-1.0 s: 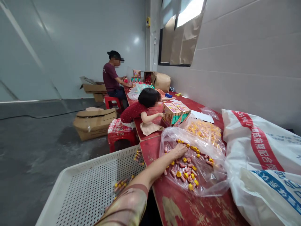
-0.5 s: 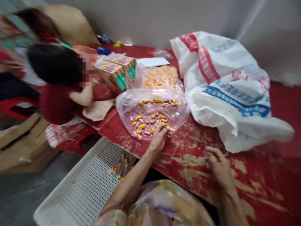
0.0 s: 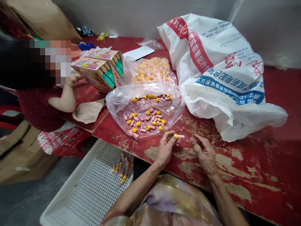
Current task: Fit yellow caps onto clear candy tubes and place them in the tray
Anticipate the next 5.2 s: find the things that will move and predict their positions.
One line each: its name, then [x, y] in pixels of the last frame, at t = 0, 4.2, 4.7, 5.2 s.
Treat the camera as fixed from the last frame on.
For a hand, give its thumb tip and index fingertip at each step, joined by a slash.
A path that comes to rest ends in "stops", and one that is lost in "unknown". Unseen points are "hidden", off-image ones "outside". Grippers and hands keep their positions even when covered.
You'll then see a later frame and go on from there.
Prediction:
left hand: [177, 137]/[175, 133] [154, 121]/[153, 118] [177, 141]/[176, 140] [173, 143]/[175, 144]

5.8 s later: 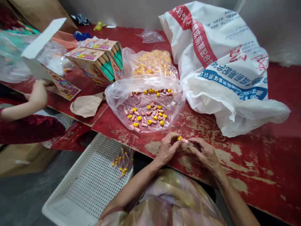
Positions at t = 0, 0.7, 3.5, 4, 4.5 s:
left hand: [180, 141]/[181, 138] [183, 143]/[179, 139] [139, 83]/[137, 82] [142, 103]/[142, 101] [170, 134]/[169, 133]
right hand: [192, 148]/[190, 141] [203, 141]/[205, 137] unknown

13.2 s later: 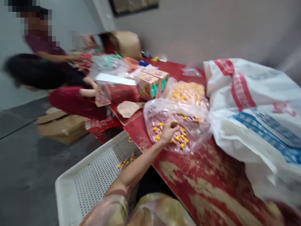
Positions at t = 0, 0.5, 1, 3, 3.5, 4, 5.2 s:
white woven sack with red and blue print: [256, 122] [256, 122] [256, 122] hidden [289, 122] [280, 121] [289, 111]
yellow cap with pink candy: [179, 126] [201, 162] [205, 172] hidden hidden hidden hidden
left hand: [181, 127]/[181, 126] [199, 161]/[198, 158] [205, 170]/[206, 167] unknown

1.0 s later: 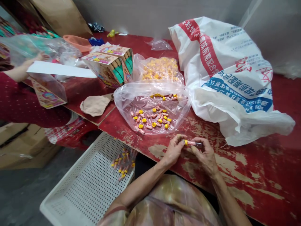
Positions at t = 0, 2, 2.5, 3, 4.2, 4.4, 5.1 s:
white woven sack with red and blue print: [226, 78] hidden [248, 76] [240, 78] [247, 66] [232, 73] [238, 74]

